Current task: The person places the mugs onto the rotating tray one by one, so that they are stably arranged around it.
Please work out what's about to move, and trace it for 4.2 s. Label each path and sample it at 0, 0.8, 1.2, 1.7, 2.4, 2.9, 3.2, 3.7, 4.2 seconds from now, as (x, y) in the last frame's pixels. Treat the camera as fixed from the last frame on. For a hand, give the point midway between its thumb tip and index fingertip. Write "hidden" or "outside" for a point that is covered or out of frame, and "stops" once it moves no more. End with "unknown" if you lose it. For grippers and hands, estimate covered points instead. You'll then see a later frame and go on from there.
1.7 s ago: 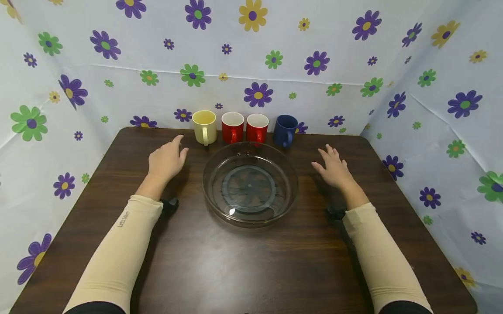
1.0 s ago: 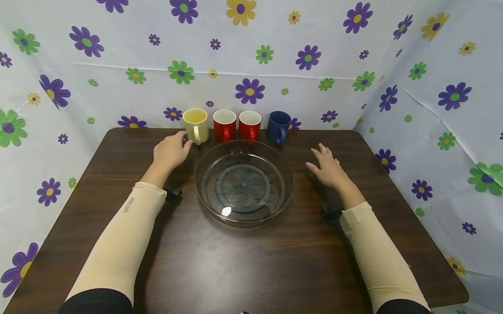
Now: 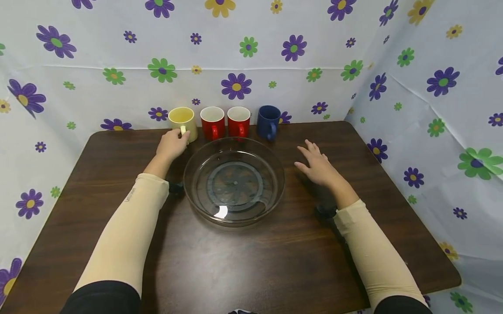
left hand: (184, 135) (188, 134) (185, 131) (174, 131) (167, 132) (165, 131) (164, 131) stops

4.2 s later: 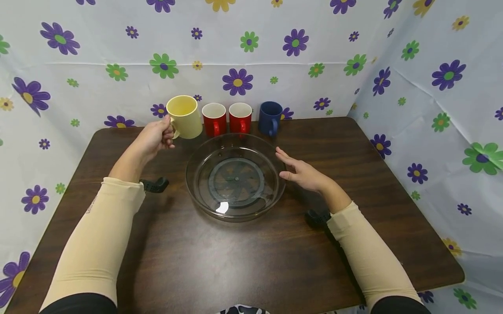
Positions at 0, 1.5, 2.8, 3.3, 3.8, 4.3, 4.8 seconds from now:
yellow mug: (186, 117) (204, 120) (231, 137) (235, 143) (239, 148) stops
left hand: (165, 123) (178, 125) (206, 136) (213, 142) (218, 149) (221, 148) (221, 145)

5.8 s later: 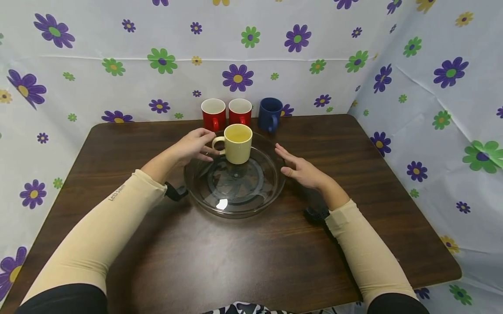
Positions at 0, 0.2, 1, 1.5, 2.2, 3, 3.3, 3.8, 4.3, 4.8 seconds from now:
red mug with white interior: (214, 114) (214, 114) (214, 114) (214, 114) (214, 114) (213, 115) (213, 116) (209, 115) (207, 114) (202, 109)
left hand: (213, 135) (208, 133) (201, 120) (207, 119) (211, 119) (211, 125) (209, 126) (201, 120) (199, 118) (192, 115)

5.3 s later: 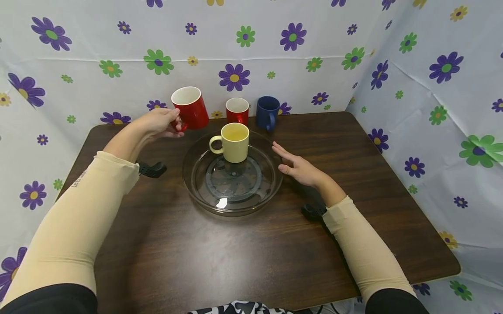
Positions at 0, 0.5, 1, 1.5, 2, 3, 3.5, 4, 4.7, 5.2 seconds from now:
red mug with white interior: (190, 107) (188, 112) (187, 115) (186, 119) (192, 130) (201, 148) (203, 149) (205, 150) (211, 156) (212, 159)
left hand: (178, 115) (175, 122) (170, 127) (169, 132) (171, 145) (182, 159) (185, 161) (186, 162) (194, 165) (201, 170)

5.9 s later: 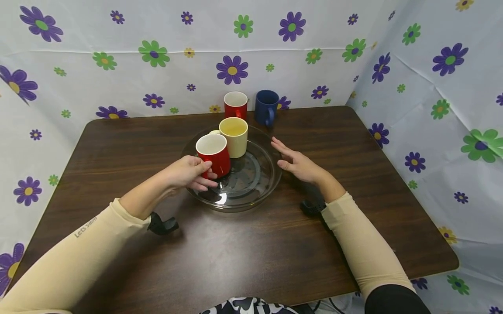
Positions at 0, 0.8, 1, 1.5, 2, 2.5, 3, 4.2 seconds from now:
left hand: (211, 170) (216, 166) (217, 165) (218, 164) (213, 164) (194, 158) (182, 162) unknown

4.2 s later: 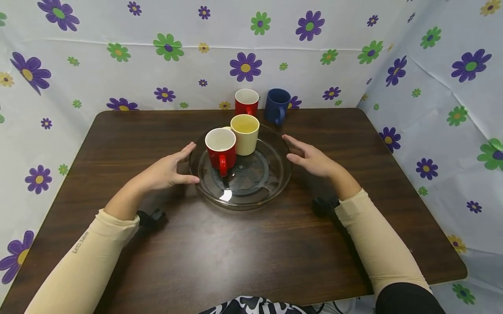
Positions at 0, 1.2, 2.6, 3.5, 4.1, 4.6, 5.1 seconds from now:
dark blue mug: (277, 106) (276, 105) (275, 105) (278, 107) (281, 105) (282, 100) (284, 97)
right hand: (286, 144) (281, 115) (280, 115) (284, 117) (288, 115) (291, 112) (295, 110)

